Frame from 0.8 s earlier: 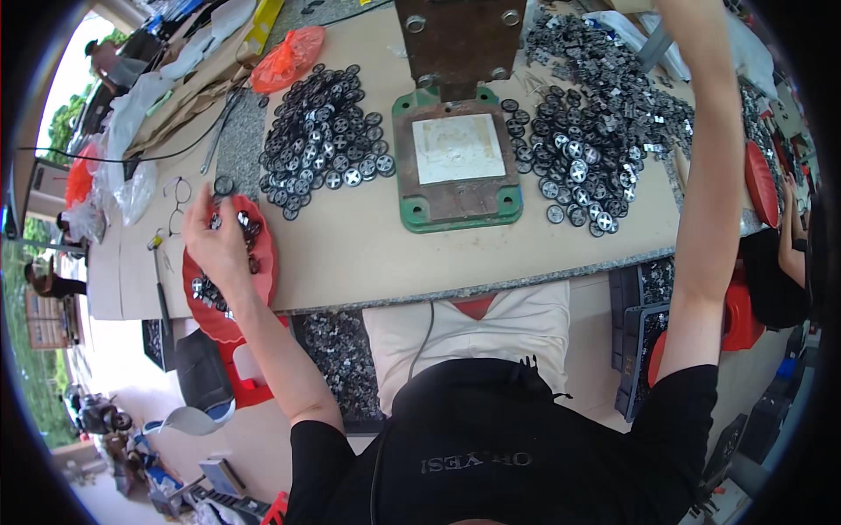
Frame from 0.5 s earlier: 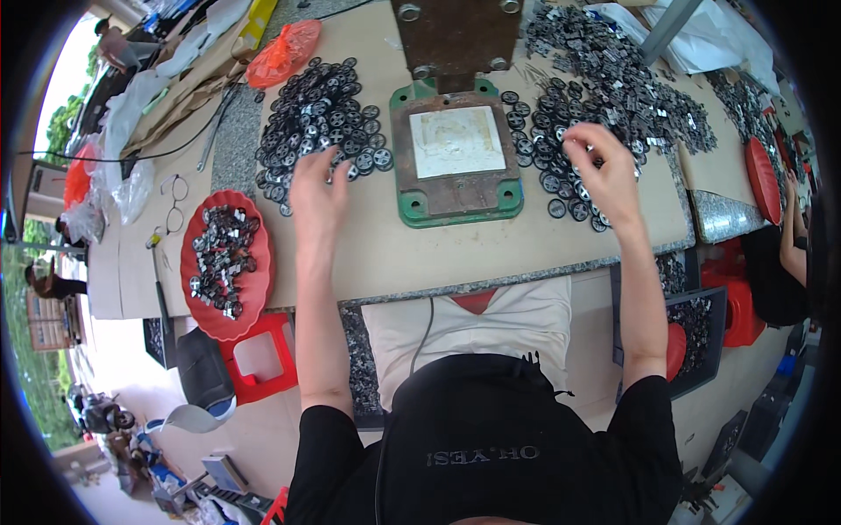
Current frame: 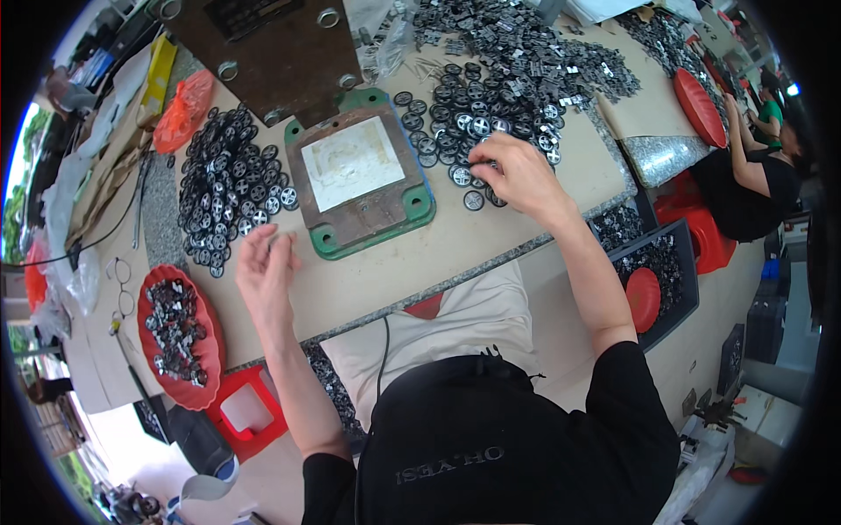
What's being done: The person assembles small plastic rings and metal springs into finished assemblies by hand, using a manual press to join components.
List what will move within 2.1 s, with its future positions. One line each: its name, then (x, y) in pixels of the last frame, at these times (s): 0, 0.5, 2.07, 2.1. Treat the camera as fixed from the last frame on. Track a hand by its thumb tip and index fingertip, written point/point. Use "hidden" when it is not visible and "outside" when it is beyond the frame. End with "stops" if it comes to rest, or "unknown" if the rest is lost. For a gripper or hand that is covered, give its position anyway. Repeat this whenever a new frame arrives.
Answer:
small black and silver wheel: (272, 243) (362, 274) (403, 269) (402, 269)
thin metal pin: hidden (416, 67) (402, 262) (402, 263)
left hand: (282, 236)/(280, 226) (348, 279)/(353, 251) (395, 277)/(401, 248) (393, 277)/(399, 248)
right hand: (482, 167)/(479, 161) (420, 68)/(422, 63) (419, 265)/(412, 252) (417, 267)/(410, 254)

